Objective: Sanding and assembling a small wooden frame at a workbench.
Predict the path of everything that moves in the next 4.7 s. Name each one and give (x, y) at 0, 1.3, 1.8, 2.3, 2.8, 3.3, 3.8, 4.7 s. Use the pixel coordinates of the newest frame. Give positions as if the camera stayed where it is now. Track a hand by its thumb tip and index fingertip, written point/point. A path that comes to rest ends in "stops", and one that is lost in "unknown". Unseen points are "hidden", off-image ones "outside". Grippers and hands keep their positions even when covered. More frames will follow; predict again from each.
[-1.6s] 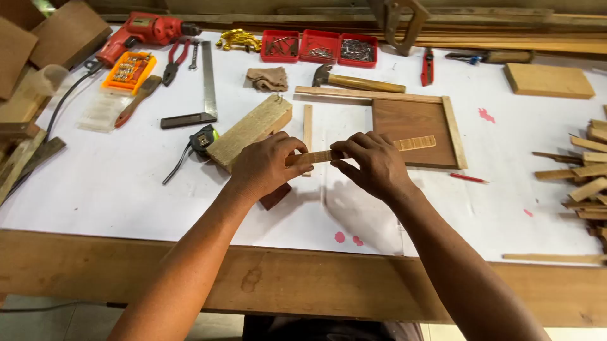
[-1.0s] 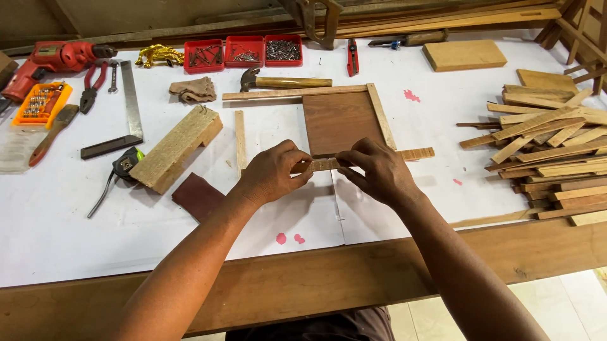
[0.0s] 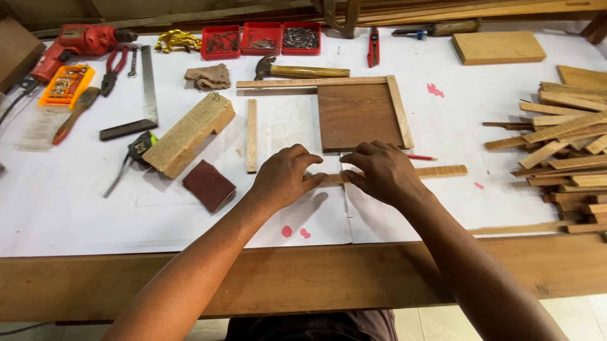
short pale wooden strip: (251, 135) (193, 136) (181, 140) (174, 143) (166, 142) (165, 138) (165, 138) (166, 130)
thick wooden block with nails: (190, 134) (190, 134) (174, 146) (169, 147) (162, 147) (162, 142) (162, 142) (164, 136)
folded dark red sandpaper: (209, 186) (209, 186) (209, 186) (209, 186) (209, 186) (219, 199) (174, 166) (158, 146)
left hand: (323, 180)/(317, 163) (178, 168)/(172, 151) (195, 184)/(176, 162) (200, 185)/(173, 155) (188, 179)/(158, 147) (234, 214)/(220, 199) (181, 175)/(175, 160) (176, 164)/(169, 142)
right hand: (345, 175)/(345, 160) (195, 151)/(190, 137) (191, 157)/(180, 139) (183, 158)/(174, 141) (193, 152)/(185, 132) (239, 191)/(241, 172) (205, 158)/(210, 124) (197, 156)/(177, 142)

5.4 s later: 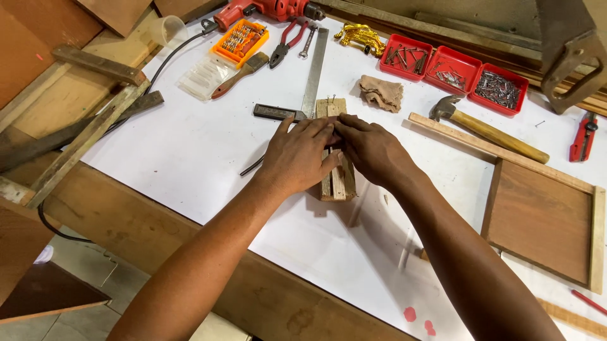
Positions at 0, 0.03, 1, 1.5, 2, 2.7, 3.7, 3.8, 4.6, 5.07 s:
short pale wooden strip: (336, 152) (337, 154) (344, 174) (342, 166) (345, 158) (339, 159) (365, 173) (361, 180) (353, 175) (357, 179)
thick wooden block with nails: (336, 153) (337, 156) (344, 177) (342, 170) (344, 163) (340, 161) (367, 180) (364, 188) (353, 188) (362, 191)
folded dark red sandpaper: (333, 133) (334, 135) (345, 170) (332, 140) (343, 176) (336, 141) (353, 166) (352, 174) (367, 172) (342, 187)
left hand: (339, 155)/(328, 124) (339, 161)/(328, 127) (356, 209)/(339, 153) (356, 203)/(332, 135) (357, 207)/(331, 149) (350, 209)/(324, 142) (340, 224)/(336, 192) (325, 224)/(327, 192) (325, 218)/(324, 186) (312, 197)/(307, 178)
right hand: (344, 146)/(336, 122) (345, 149)/(336, 125) (354, 177)/(346, 162) (345, 156)/(337, 138) (363, 190)/(349, 179) (347, 158)/(339, 141) (358, 183)/(360, 164) (353, 196)/(358, 173) (362, 195)/(364, 166) (335, 213)/(336, 176)

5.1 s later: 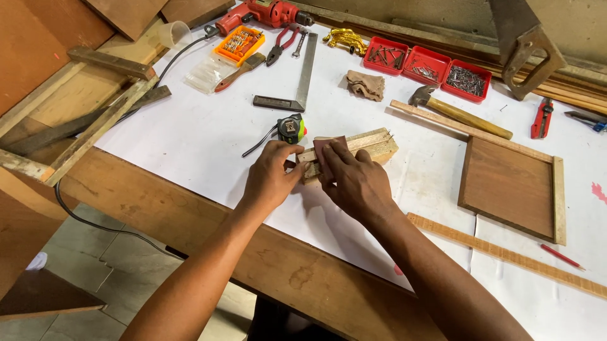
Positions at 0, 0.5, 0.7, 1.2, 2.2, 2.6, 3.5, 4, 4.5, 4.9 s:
short pale wooden strip: (343, 147) (342, 144) (339, 145) (343, 141) (345, 140) (339, 139) (344, 140) (333, 140) (341, 144) (345, 146)
thick wooden block with nails: (347, 155) (343, 154) (343, 155) (347, 149) (348, 148) (341, 149) (347, 148) (334, 150) (345, 153) (347, 154)
folded dark red sandpaper: (330, 153) (369, 142) (353, 146) (320, 151) (319, 151) (345, 140) (324, 150) (364, 136) (317, 157) (325, 158)
left hand: (305, 164)/(300, 149) (304, 160)/(296, 153) (304, 162)/(298, 153) (301, 160)/(294, 151) (304, 157)/(297, 148) (296, 157)/(288, 148) (301, 158)/(296, 149) (294, 157)/(287, 149) (299, 160)/(295, 151) (308, 172)/(302, 142)
right hand: (325, 178)/(325, 146) (360, 161)/(366, 133) (343, 168)/(351, 137) (321, 172)/(316, 143) (316, 173)/(314, 142) (344, 164)/(344, 133) (328, 173)/(320, 144) (360, 158)/(362, 129) (318, 183)/(312, 148) (322, 186)/(328, 148)

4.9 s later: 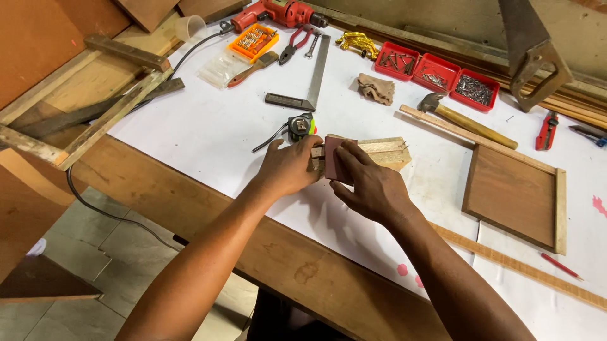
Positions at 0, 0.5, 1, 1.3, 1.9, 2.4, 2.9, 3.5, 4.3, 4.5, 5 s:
short pale wooden strip: (358, 148) (361, 140) (350, 137) (358, 138) (355, 140) (358, 140) (356, 139) (358, 139) (354, 138) (359, 138) (359, 138)
thick wooden block with nails: (360, 155) (360, 151) (347, 150) (357, 150) (355, 151) (357, 152) (356, 152) (358, 151) (351, 150) (359, 150) (359, 150)
folded dark red sandpaper: (339, 158) (344, 145) (367, 142) (340, 138) (350, 139) (343, 140) (339, 139) (332, 136) (369, 140) (347, 135) (336, 134)
left hand: (321, 171)/(316, 142) (343, 177)/(349, 127) (373, 175)/(377, 141) (351, 179)/(348, 134) (363, 176)/(359, 137) (358, 177)/(351, 136) (356, 173)/(348, 137) (349, 172)/(341, 131) (383, 179)/(379, 138) (365, 174)/(355, 134) (358, 171)/(345, 132)
right hand: (335, 186)/(342, 149) (380, 172)/(386, 144) (388, 171)/(386, 145) (398, 167)/(387, 147) (397, 170)/(386, 148) (402, 171)/(389, 148) (399, 172)/(387, 148) (402, 175)/(391, 146) (389, 179)/(387, 148) (401, 175)/(388, 146) (403, 175)/(392, 145)

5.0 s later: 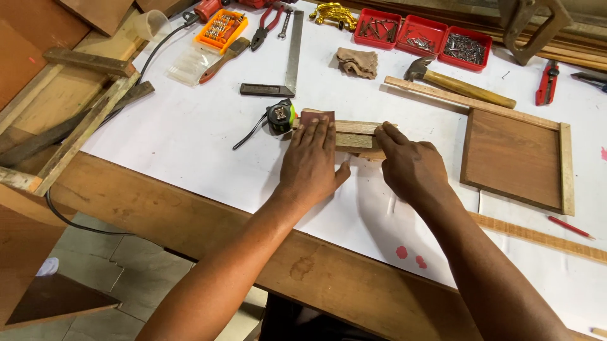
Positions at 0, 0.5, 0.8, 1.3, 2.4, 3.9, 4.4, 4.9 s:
short pale wooden strip: (344, 126) (339, 127) (342, 128) (339, 125) (345, 122) (340, 135) (329, 131) (333, 131)
thick wooden block with nails: (345, 138) (338, 142) (344, 141) (336, 141) (338, 137) (332, 146) stops
folded dark red sandpaper: (318, 126) (340, 129) (295, 128) (353, 128) (356, 126) (345, 185) stops
left hand: (346, 162)/(328, 122) (363, 166)/(349, 125) (319, 162)/(303, 122) (381, 167)/(365, 124) (386, 175)/(371, 124) (321, 135)/(328, 126) (314, 125)/(315, 123) (324, 135)/(325, 126)
right hand: (394, 160)/(380, 129) (388, 162)/(374, 134) (397, 161)/(382, 131) (382, 166)/(374, 130) (383, 169)/(380, 126) (359, 169)/(354, 144) (352, 137)/(349, 131) (364, 140)/(366, 104)

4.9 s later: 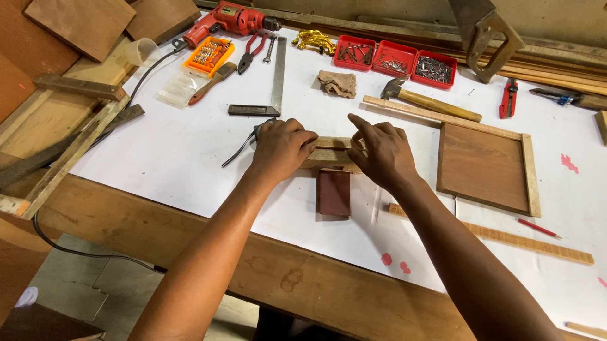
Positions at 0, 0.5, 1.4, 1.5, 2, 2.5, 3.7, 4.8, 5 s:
thick wooden block with nails: (322, 156) (326, 152) (333, 150) (333, 150) (333, 150) (333, 150) (330, 145) stops
folded dark red sandpaper: (333, 193) (333, 193) (340, 181) (337, 164) (335, 114) (320, 140) (295, 137) (296, 135) (291, 137)
left hand: (313, 147)/(314, 138) (321, 164)/(315, 132) (338, 178)/(334, 146) (333, 159)/(330, 131) (336, 151)/(337, 109) (317, 143)/(310, 120) (314, 166)/(298, 130) (311, 161)/(301, 132) (316, 160)/(296, 132)
right hand: (351, 150)/(351, 117) (352, 160)/(357, 132) (348, 183)/(351, 168) (345, 171)/(352, 144) (341, 117)/(359, 82) (337, 148)/(329, 127) (372, 151)/(356, 133) stops

